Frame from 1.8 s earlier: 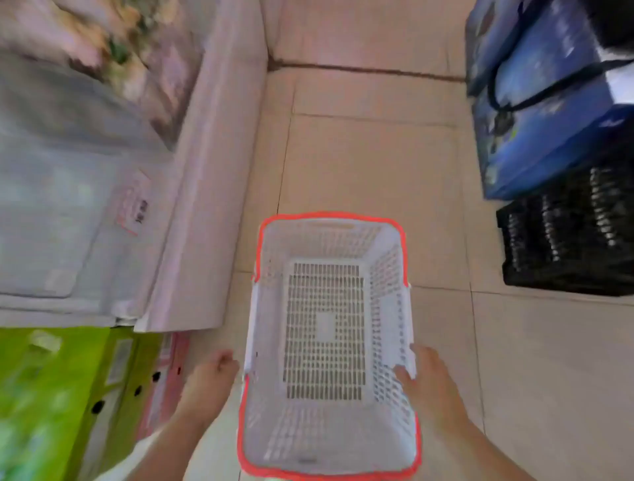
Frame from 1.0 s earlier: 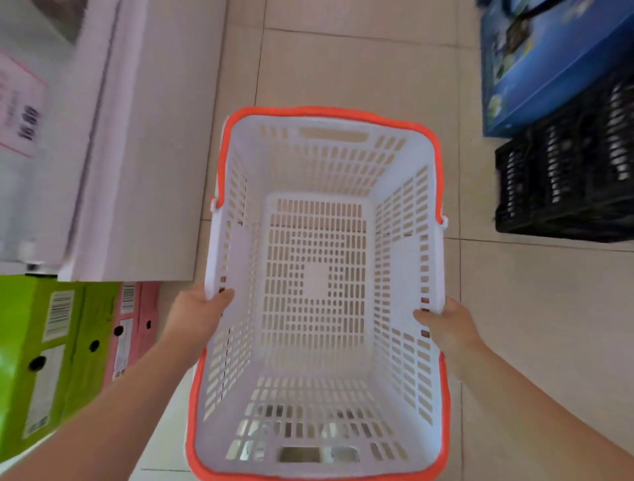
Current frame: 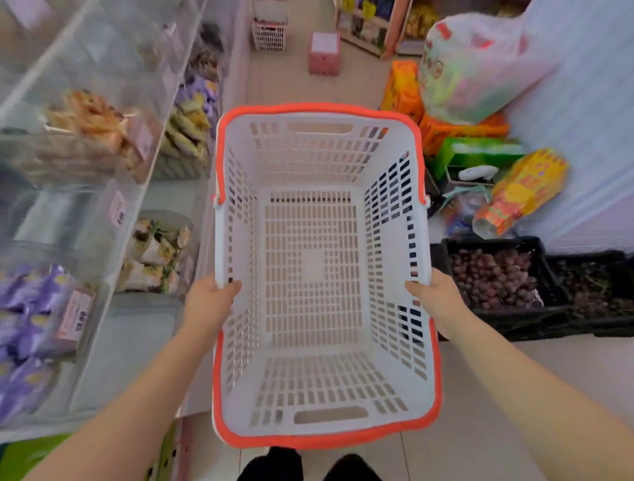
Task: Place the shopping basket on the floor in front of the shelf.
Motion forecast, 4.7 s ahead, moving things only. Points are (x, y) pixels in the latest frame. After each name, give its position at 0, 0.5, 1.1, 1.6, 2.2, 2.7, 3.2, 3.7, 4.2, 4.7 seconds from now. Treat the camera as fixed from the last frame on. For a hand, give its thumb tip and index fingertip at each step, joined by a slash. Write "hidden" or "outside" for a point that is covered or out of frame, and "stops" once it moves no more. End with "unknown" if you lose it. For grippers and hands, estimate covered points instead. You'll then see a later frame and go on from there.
white shopping basket with orange handles: (319, 270) (319, 169) (312, 78) (309, 32) outside outside outside outside outside outside
left hand: (238, 281)/(236, 284) (256, 167)/(253, 169) (264, 71)/(262, 74) (271, 20)/(268, 26) outside outside outside outside outside outside
right hand: (407, 283)/(402, 269) (387, 173)/(384, 168) (362, 74)/(361, 75) (351, 27)/(351, 31) outside outside outside outside outside outside

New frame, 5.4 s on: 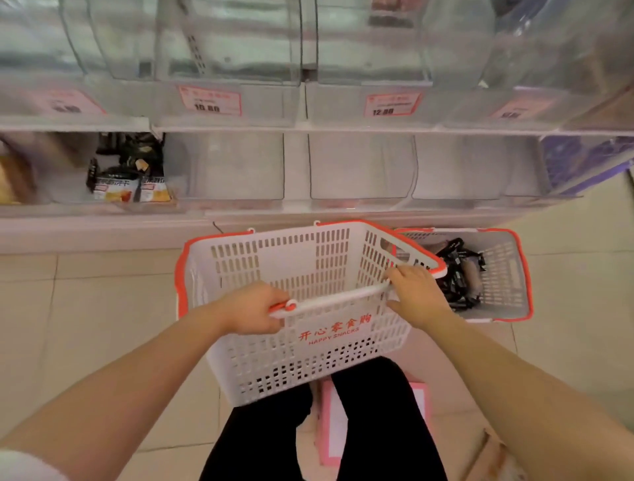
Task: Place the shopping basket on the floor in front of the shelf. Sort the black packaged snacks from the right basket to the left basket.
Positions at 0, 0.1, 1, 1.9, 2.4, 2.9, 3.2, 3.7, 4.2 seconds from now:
white shopping basket with orange handles: (302, 305) (297, 310) (304, 295) (301, 276) (290, 272) stops
left hand: (277, 321)/(279, 316) (269, 327)/(262, 322) (294, 331)/(301, 317) (320, 339)/(320, 324) (347, 317)/(344, 309) (435, 294)/(433, 292) (415, 285)/(416, 278) (412, 286)/(415, 272) (422, 281)/(418, 270)
right hand: (385, 297)/(383, 271) (369, 300)/(372, 288) (347, 312)/(353, 308) (347, 332)/(343, 324) (364, 318)/(362, 306) (464, 279)/(462, 280) (440, 287)/(442, 280) (428, 287)/(433, 272) (438, 266)/(442, 262)

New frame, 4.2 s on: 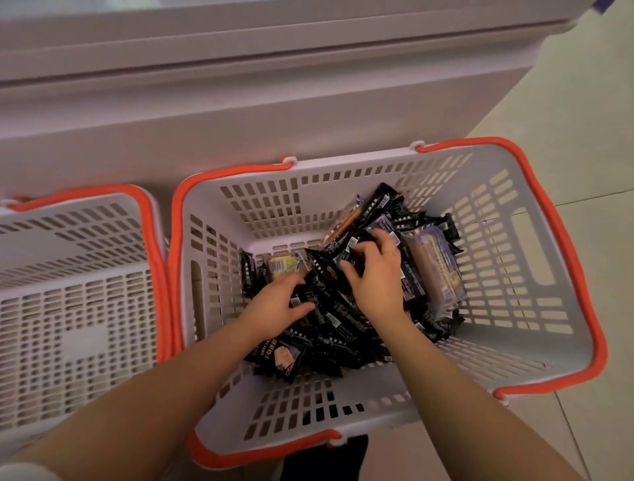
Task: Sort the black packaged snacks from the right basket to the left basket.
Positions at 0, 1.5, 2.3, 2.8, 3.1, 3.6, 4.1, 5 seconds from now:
handful of black snack packets: (302, 303) (98, 337) (109, 366) stops
handful of black snack packets: (357, 258) (78, 419) hidden hidden hidden hidden hidden hidden
handful of black snack packets: hidden hidden (298, 334) (298, 334) (298, 334) (308, 329) (302, 320) (262, 290)
handful of black snack packets: hidden hidden hidden (340, 308) (348, 293) (390, 284) (354, 309) (340, 300)
left hand: (314, 300)/(308, 275) (42, 374)/(22, 364) (277, 340)/(286, 321) (280, 357)/(307, 318) (290, 342)/(305, 312) (313, 339)/(328, 294) (304, 331)/(303, 302) (264, 313)/(246, 283)
right hand: (344, 258)/(355, 246) (47, 349)/(80, 314) (349, 314)/(357, 298) (334, 321)/(337, 281) (344, 299)/(350, 276) (378, 286)/(404, 262) (349, 321)/(339, 283) (339, 316)/(350, 281)

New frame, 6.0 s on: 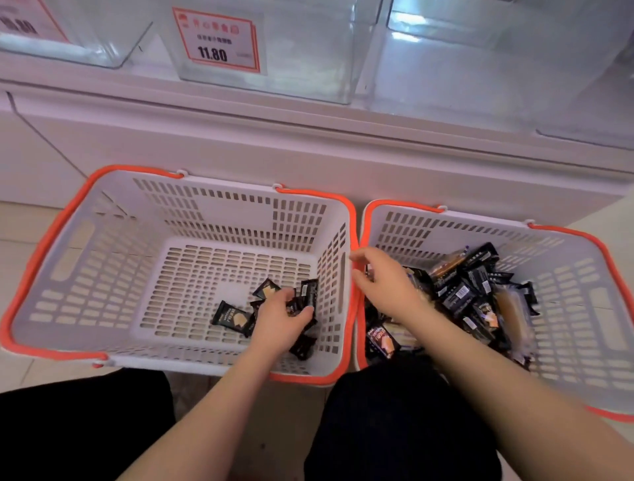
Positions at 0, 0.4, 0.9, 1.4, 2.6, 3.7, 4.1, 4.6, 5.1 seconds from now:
handful of black snack packets: hidden hidden (371, 354) (380, 319) (393, 289) (312, 299) (297, 274) stops
handful of black snack packets: hidden hidden (399, 357) (445, 326) (455, 337) (306, 294) stops
left hand: (310, 305)/(295, 288) (413, 305)/(422, 294) (380, 332)/(390, 322) (402, 326)/(393, 304) (426, 295)/(414, 282) (332, 286)/(335, 269) (429, 288)/(431, 282) (446, 289)/(441, 275) (442, 296)/(434, 283)
right hand: (352, 268)/(346, 255) (449, 334)/(446, 337) (394, 368)/(405, 356) (462, 324)/(458, 317) (444, 351)/(461, 327) (373, 295)/(367, 279) (464, 314)/(469, 303) (465, 308)/(456, 290) (463, 292)/(478, 271)

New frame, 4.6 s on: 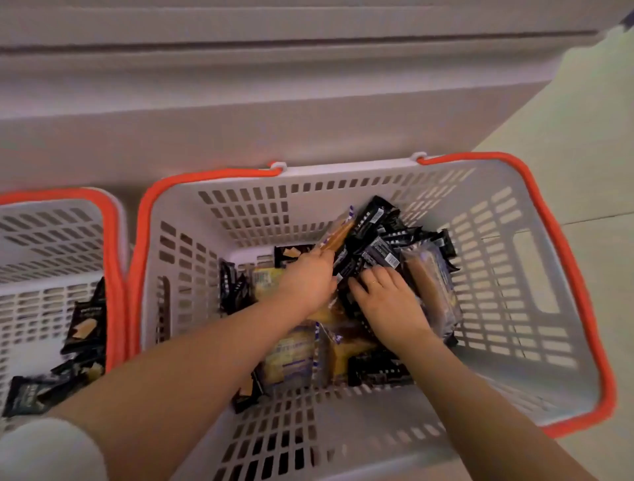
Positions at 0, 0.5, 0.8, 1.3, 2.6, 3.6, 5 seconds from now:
handful of black snack packets: (344, 263) (336, 277) (345, 303) (380, 277) (99, 260) (87, 329) (87, 329)
handful of black snack packets: (376, 263) (369, 264) (379, 273) (383, 319) (173, 309) (75, 404) (75, 404)
left hand: (335, 274)/(329, 253) (332, 285)/(322, 267) (343, 309)/(348, 287) (372, 290)/(381, 246) (82, 276)/(46, 260) (96, 398)/(96, 351) (269, 339)/(259, 314)
right hand: (362, 294)/(351, 270) (359, 270)/(377, 235) (370, 280)/(390, 251) (374, 336)/(390, 312) (114, 314)/(144, 279) (126, 363)/(113, 331) (370, 383)/(356, 346)

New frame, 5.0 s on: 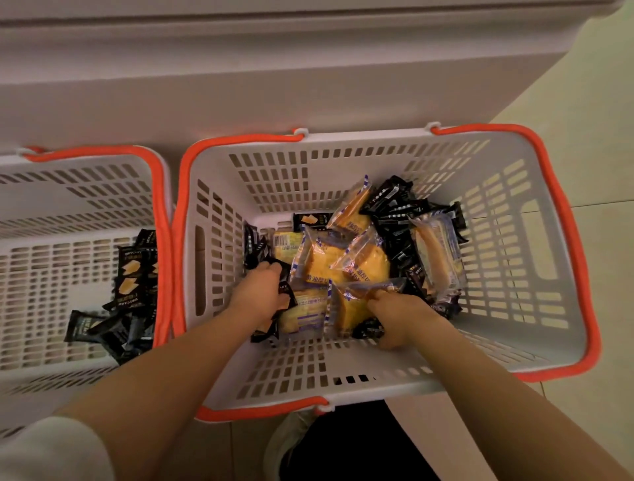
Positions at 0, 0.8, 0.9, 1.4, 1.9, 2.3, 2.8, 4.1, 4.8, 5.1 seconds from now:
handful of black snack packets: (277, 288) (289, 297) (282, 277) (269, 275) (272, 275) (280, 269) (275, 243) (97, 273) stops
handful of black snack packets: (388, 201) (385, 204) (375, 209) (359, 221) (330, 266) (338, 275) (341, 256) (139, 282) stops
left hand: (286, 293)/(278, 272) (301, 294)/(288, 275) (290, 272)/(278, 252) (285, 274)/(259, 254) (290, 275)/(267, 254) (296, 280)/(269, 252) (273, 255)/(245, 216) (137, 330)/(159, 297) (266, 310)/(280, 292) (272, 312)/(285, 298)
right hand: (375, 337)/(365, 305) (379, 202)/(392, 190) (365, 203)/(385, 190) (345, 214)/(372, 201) (316, 260)/(329, 238) (322, 270)/(336, 244) (307, 236)/(328, 212) (180, 297)/(173, 267) (415, 285)/(401, 270) (402, 281)/(389, 260)

